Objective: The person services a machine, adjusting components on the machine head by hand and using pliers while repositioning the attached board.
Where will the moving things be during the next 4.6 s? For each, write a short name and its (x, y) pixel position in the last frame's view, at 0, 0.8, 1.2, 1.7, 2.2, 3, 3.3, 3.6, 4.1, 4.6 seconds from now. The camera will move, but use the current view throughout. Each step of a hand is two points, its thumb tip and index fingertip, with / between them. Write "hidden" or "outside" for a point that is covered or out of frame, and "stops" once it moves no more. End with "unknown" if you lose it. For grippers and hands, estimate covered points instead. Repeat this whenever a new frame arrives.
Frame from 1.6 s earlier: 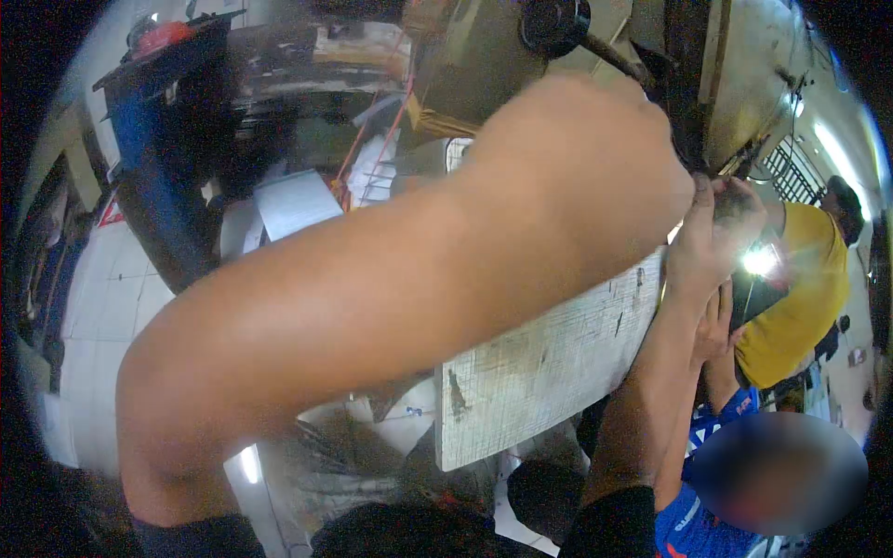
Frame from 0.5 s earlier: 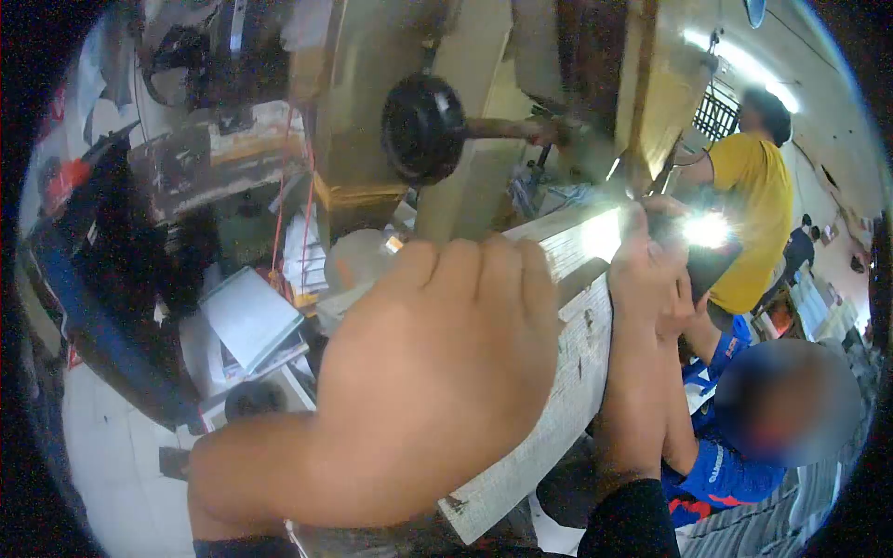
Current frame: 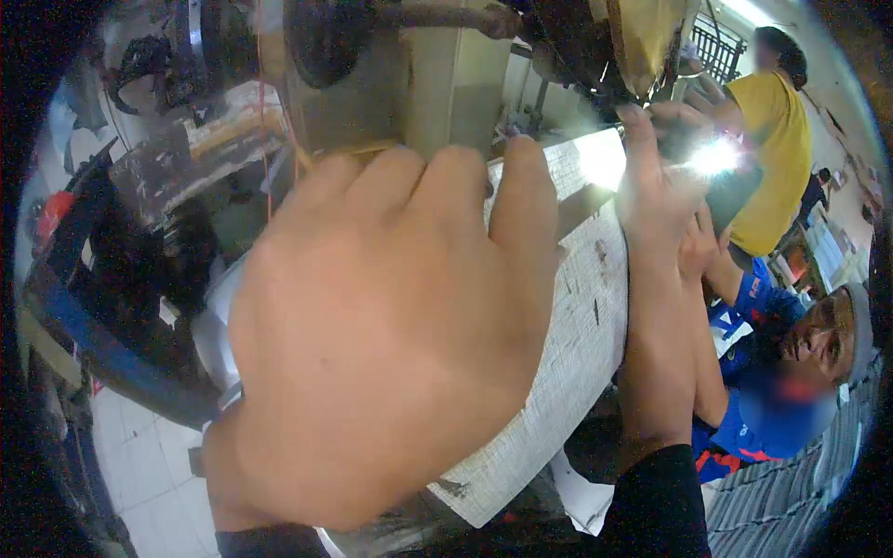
left hand: (533, 262)/(538, 148) (523, 254)/(516, 161) (576, 187)/(594, 126) (560, 134)/(607, 92) (611, 192)/(618, 97) (583, 121)/(618, 98) (584, 120)/(619, 107) (587, 106)/(624, 99) (583, 137)/(601, 94) (580, 167)/(588, 86)
right hand: (620, 106)/(643, 113) (611, 117)/(649, 110) (611, 101)/(633, 99) (614, 106)/(634, 107) (623, 106)/(641, 111) (621, 102)/(640, 108) (624, 104)/(640, 107) (622, 104)/(636, 106) (628, 102)/(649, 101) (626, 120)/(639, 93)

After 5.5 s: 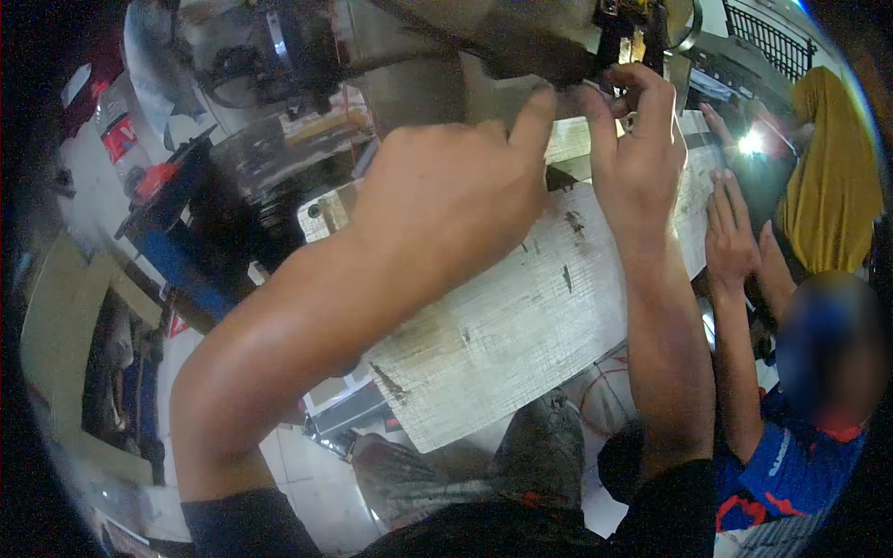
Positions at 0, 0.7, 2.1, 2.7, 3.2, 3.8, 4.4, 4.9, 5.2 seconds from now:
thin metal wire: (592, 85) hidden hidden hidden hidden (608, 69) hidden hidden hidden
left hand: (526, 176)/(534, 102) (563, 309)/(606, 324) (422, 266)/(423, 197) (387, 388)/(394, 360) (412, 401)/(421, 379) (406, 385)/(401, 379) (392, 362)/(382, 374) (396, 385)/(398, 368) (397, 406)/(398, 379)
right hand: (586, 91)/(624, 70) (551, 472)/(565, 458) (585, 80)/(611, 79) (622, 75)/(635, 74) (630, 75)/(637, 77) (605, 77)/(636, 61) (582, 86)/(614, 66) (575, 96)/(615, 93) (566, 97)/(609, 96)

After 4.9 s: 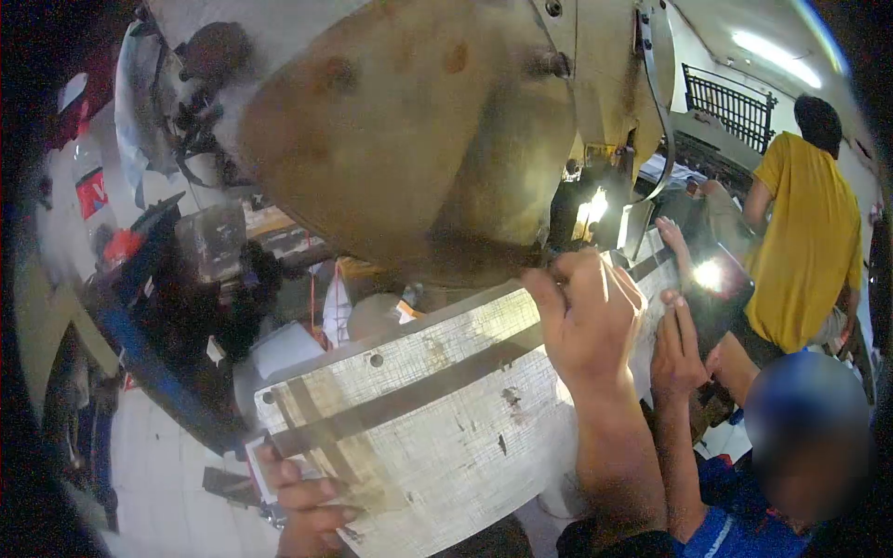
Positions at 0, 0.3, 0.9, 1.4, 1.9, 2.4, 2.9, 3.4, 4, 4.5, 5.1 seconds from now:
thin metal wire: hidden hidden hidden hidden (509, 272) (522, 272) (534, 272) (545, 272) (559, 274) (552, 276) (550, 271)
left hand: (347, 526)/(347, 512) (349, 538)/(348, 517) (362, 521)/(341, 510) (360, 534)/(339, 493) (448, 333)/(494, 275) (410, 334)/(428, 306) (392, 381)/(408, 340) (340, 447)/(354, 399) (317, 436)/(319, 407) (293, 460)/(325, 423) (287, 459)/(324, 422)
right hand: (515, 279)/(557, 278) (503, 288)/(550, 283) (523, 276)/(549, 265) (521, 277)/(554, 271) (537, 257)/(549, 253) (555, 255)/(568, 251) (576, 268)/(584, 257) (543, 283)/(565, 254) (554, 281)/(572, 275) (551, 277)/(569, 272) (537, 277)/(553, 272)

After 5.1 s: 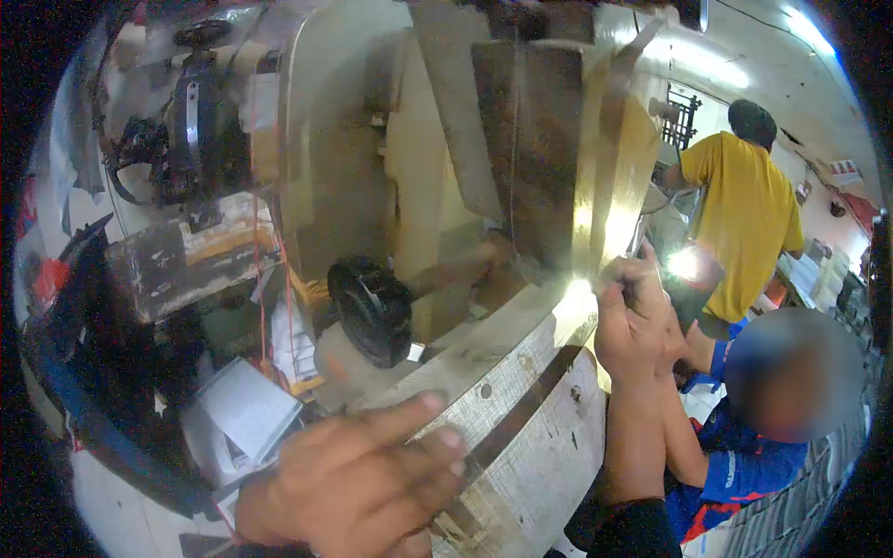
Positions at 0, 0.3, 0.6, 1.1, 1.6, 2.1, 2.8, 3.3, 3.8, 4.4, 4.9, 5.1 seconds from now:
left hand: (462, 535)/(457, 475) (461, 538)/(448, 473) (453, 544)/(437, 466) (436, 552)/(424, 464) (453, 545)/(434, 469) (449, 547)/(431, 476) outside/(431, 479) outside/(433, 474) outside/(433, 470) outside/(445, 467) (450, 549)/(440, 471) (436, 551)/(435, 473)
right hand: (592, 279)/(604, 273) (590, 278)/(601, 275) (595, 273)/(603, 266) (593, 272)/(602, 268) (621, 273)/(621, 273) (629, 276)/(624, 277) (617, 276)/(613, 281) (618, 276)/(614, 282) (618, 276)/(613, 284) (624, 269)/(620, 282) (620, 271)/(616, 280) (612, 267)/(614, 271)

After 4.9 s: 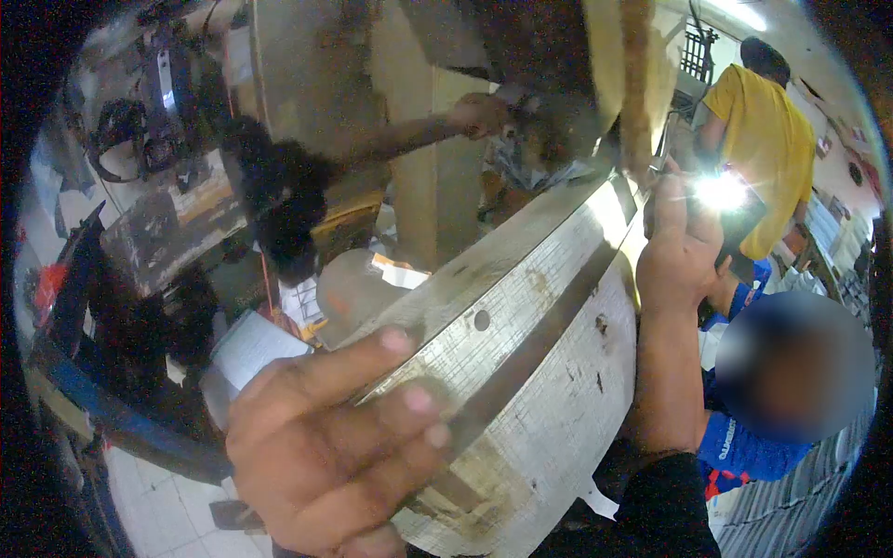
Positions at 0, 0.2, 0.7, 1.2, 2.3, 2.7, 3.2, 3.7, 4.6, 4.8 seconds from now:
thin metal wire: hidden hidden (641, 167) (658, 174) (610, 167) hidden hidden hidden hidden (605, 174)
left hand: outside/(421, 441) (407, 557)/(415, 442) outside/(400, 451) outside/(412, 460) outside/(397, 463) outside/(413, 444) outside/(425, 451) (386, 530)/(424, 448) (533, 368)/(576, 264) (553, 315)/(582, 189)
right hand: (652, 176)/(648, 189) (645, 165)/(647, 171) (630, 180)/(638, 173) (652, 186)/(662, 185) (613, 180)/(617, 156) (596, 178)/(618, 163) (606, 175)/(631, 170) (614, 181)/(631, 174) (609, 169)/(623, 164) (598, 172)/(619, 159)

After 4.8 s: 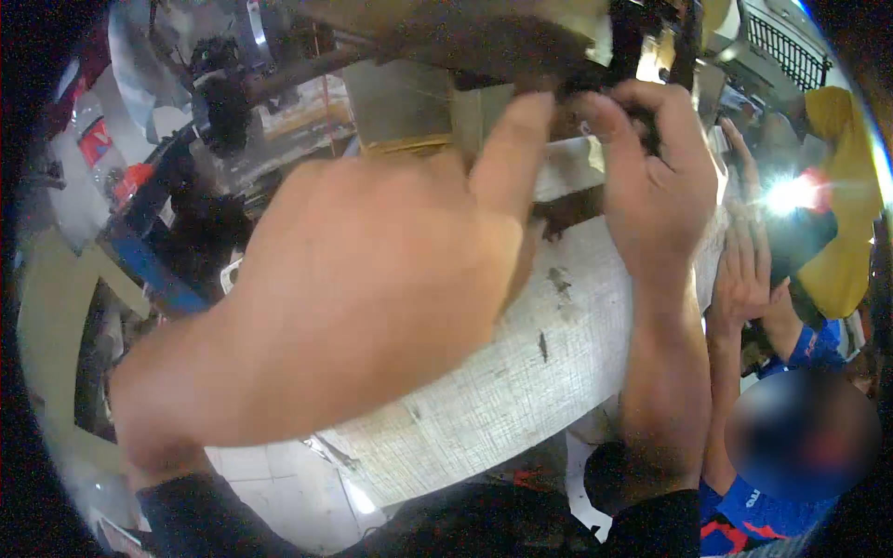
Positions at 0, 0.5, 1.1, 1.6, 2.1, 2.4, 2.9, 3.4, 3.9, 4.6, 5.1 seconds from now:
left hand: (477, 238)/(518, 109) (479, 167)/(527, 100) (493, 122)/(500, 121) (506, 137)/(535, 111) (479, 185)/(495, 113) (492, 199)/(493, 144) (437, 143)/(493, 104) (448, 135)/(476, 119) (459, 136)/(474, 127) (410, 155)/(474, 135) (418, 161)/(468, 112)
right hand: (576, 104)/(612, 95) (593, 106)/(624, 110) (591, 110)/(625, 117) (590, 105)/(624, 109) (600, 129)/(590, 101) (598, 112)/(619, 90) (601, 109)/(639, 92) (607, 128)/(593, 92) (599, 118)/(618, 83) (599, 117)/(643, 95) (596, 117)/(642, 110)

